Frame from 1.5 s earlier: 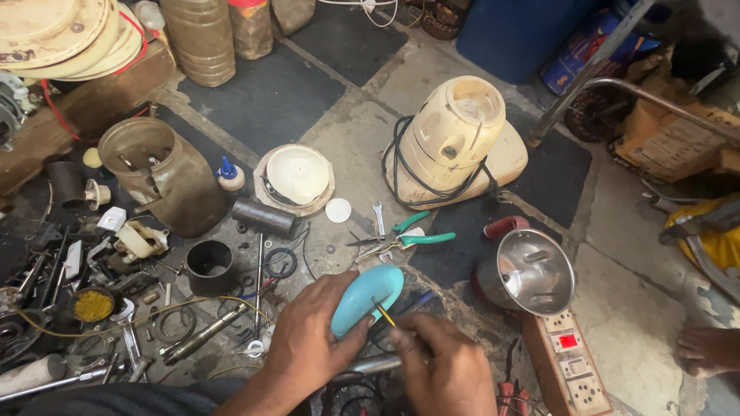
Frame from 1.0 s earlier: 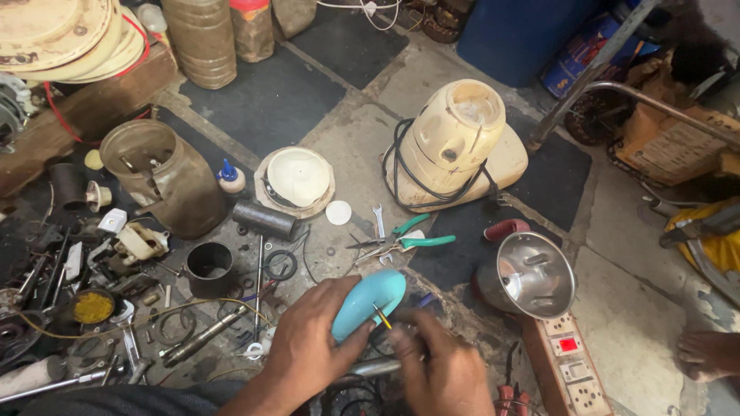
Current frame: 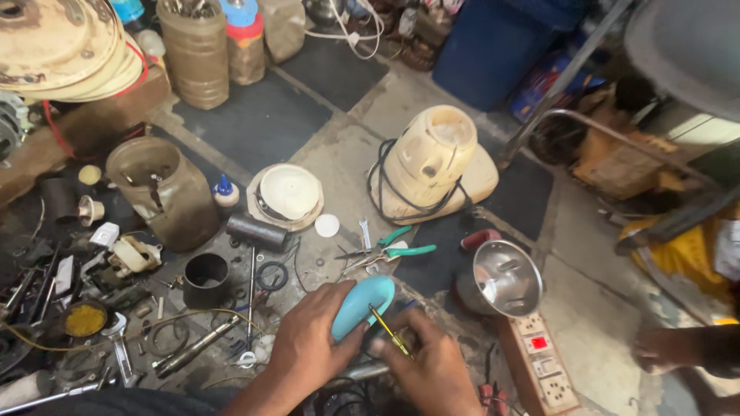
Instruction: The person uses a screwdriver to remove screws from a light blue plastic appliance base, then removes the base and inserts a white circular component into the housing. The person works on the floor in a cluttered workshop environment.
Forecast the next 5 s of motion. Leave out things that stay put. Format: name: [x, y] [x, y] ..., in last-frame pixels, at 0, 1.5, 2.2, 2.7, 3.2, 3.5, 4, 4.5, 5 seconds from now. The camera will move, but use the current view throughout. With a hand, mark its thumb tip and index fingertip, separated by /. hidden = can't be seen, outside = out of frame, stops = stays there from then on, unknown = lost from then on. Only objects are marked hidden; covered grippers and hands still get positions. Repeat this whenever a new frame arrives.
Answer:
light blue extension cord reel with white socket face: [362, 306] [363, 322] [349, 308] [371, 306] [336, 291] [284, 246] [280, 243] [308, 269] [281, 251]
yellow-handled screwdriver: [392, 334] [370, 365] [409, 368] [435, 370] outside outside outside stops
thin black power cord: hidden [346, 412] [346, 412] [346, 412] [346, 412] [346, 412] [346, 412] [346, 412] [437, 338]
left hand: [363, 325]/[353, 282] [361, 345]/[362, 296] [344, 302]/[331, 271] [343, 300]/[327, 273] [318, 294]/[312, 280] [245, 250]/[260, 231] [260, 261]/[270, 233] [270, 271]/[297, 253] [175, 288]/[242, 264]
right hand: [379, 337]/[393, 330] [393, 338]/[387, 348] [414, 357]/[410, 345] [405, 354]/[400, 333] [361, 379]/[369, 354] [362, 406]/[369, 381] [523, 386]/[520, 368] [472, 380]/[468, 366] [522, 334]/[473, 330]

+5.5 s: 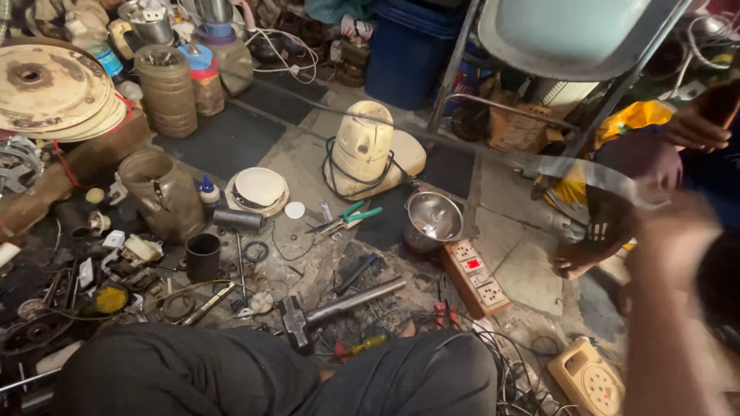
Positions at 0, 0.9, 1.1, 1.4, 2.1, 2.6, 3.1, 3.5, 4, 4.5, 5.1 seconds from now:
light blue extension cord reel with white socket face: [232, 189] [173, 221] [185, 221] [346, 289] [165, 241] [304, 305] [322, 285] [327, 261] [336, 254] [330, 234] [334, 234]
thin black power cord: [462, 144] [437, 254] [481, 230] [435, 335] [472, 222] [537, 301] [556, 264] stops
left hand: [15, 166]/[63, 136] [127, 241]/[161, 215] [144, 247]/[168, 224] [299, 276]/[332, 272] [120, 258]/[148, 240] [257, 296]/[280, 298] [305, 284]/[302, 271] [299, 307]/[299, 283] [298, 278]/[297, 253] [295, 254]/[286, 225] [308, 254]/[296, 224]
right hand: [633, 218]/[631, 198] [460, 269]/[463, 264] [501, 253]/[499, 245] [383, 281]/[377, 267] [487, 235]/[496, 228] [354, 319]/[349, 302] [382, 273]/[397, 240] [374, 269]/[372, 257] [343, 277]/[351, 260] [333, 257]/[350, 249] [368, 228]/[374, 230]

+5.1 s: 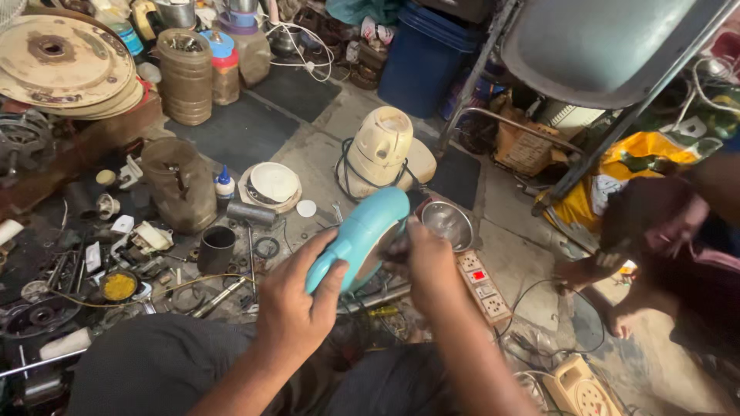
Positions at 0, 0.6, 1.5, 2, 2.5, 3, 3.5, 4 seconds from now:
light blue extension cord reel with white socket face: [364, 242] [340, 213] [391, 233] [374, 244] [382, 246] [364, 246] [360, 266] [359, 262]
left hand: [343, 261]/[332, 229] [280, 215]/[283, 204] [332, 223]/[331, 213] [344, 263]/[333, 236] [352, 256]/[345, 234] [304, 231]/[299, 235] [304, 229]/[306, 232] [296, 230]/[298, 230]
right hand: [395, 236]/[399, 239] [410, 243]/[422, 231] [415, 283]/[421, 250] [409, 247]/[400, 260] [383, 247]/[388, 265] [388, 276]/[388, 246] [390, 293]/[371, 249] [373, 290]/[385, 234]

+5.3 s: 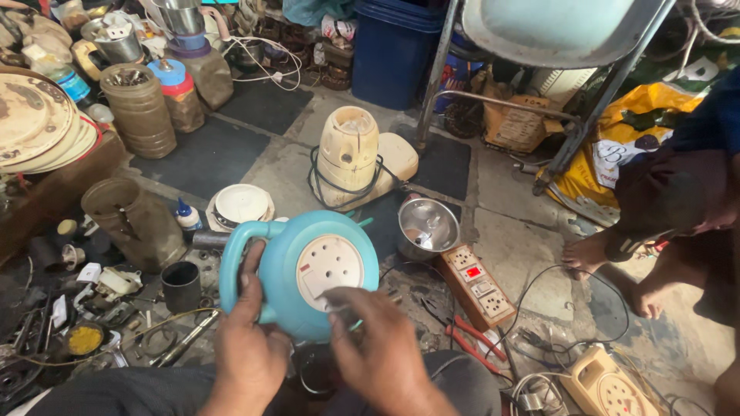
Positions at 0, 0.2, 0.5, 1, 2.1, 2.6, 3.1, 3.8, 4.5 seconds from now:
light blue extension cord reel with white socket face: [317, 275] [320, 288] [331, 283] [315, 278] [325, 279] [339, 283] [319, 276] [335, 277] [322, 273]
left hand: [247, 279]/[260, 248] [246, 277]/[271, 249] [266, 280]/[286, 253] [237, 253]/[267, 233] [253, 250]/[277, 230] [279, 261]/[299, 239] [253, 242]/[278, 226] [295, 262]/[307, 238] [263, 258]/[282, 237]
right hand: [329, 322]/[329, 291] [348, 317]/[346, 265] [333, 280]/[368, 285] [341, 309]/[335, 265] [339, 315]/[334, 270] [349, 265]/[362, 288] [352, 304]/[334, 266] [357, 258]/[360, 285] [328, 300]/[353, 296]

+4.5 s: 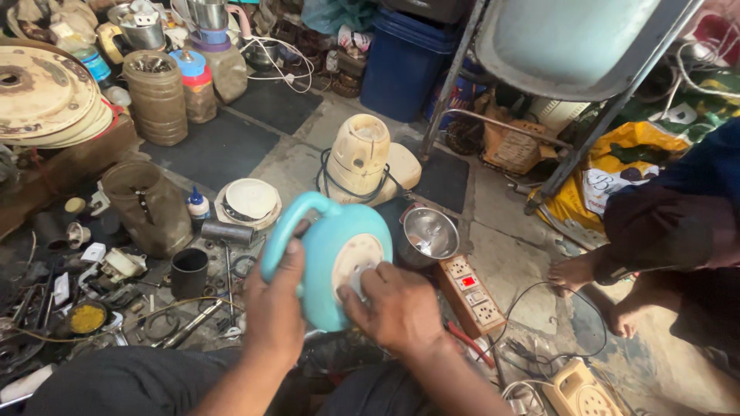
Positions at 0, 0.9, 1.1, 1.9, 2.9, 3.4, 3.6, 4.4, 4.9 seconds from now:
light blue extension cord reel with white socket face: [341, 265] [368, 298] [376, 294] [308, 280] [318, 261] [320, 273] [321, 271] [320, 265] [312, 261]
left hand: [292, 245]/[306, 228] [308, 259]/[324, 239] [333, 265]/[344, 246] [267, 253]/[284, 243] [272, 242]/[290, 233] [284, 244]/[306, 237] [286, 247]/[307, 238] [289, 248]/[303, 238] [285, 246]/[298, 234]
right hand: [345, 291]/[367, 289] [381, 331]/[404, 296] [380, 313]/[401, 303] [313, 303]/[330, 300] [335, 272]/[347, 270] [337, 303]/[333, 284] [336, 288]/[341, 278] [331, 265]/[341, 268] [320, 284]/[333, 278]

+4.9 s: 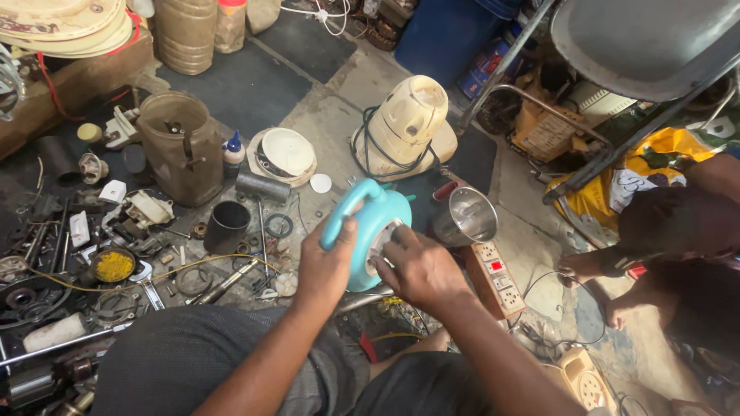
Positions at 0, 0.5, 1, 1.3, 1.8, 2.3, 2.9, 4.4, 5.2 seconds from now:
left hand: [352, 220]/[357, 206] [343, 215]/[351, 201] [346, 219]/[352, 205] [334, 217]/[344, 204] [338, 216]/[347, 202] [339, 220]/[348, 205] [347, 220]/[354, 207] [355, 231]/[360, 215] [336, 221]/[340, 206]
right hand: [377, 263]/[389, 257] [379, 258]/[389, 250] [403, 229]/[398, 247] [379, 272]/[393, 261] [384, 265]/[394, 249] [391, 257]/[400, 253] [380, 266]/[392, 261] [381, 259]/[391, 262] [394, 259]/[399, 253]

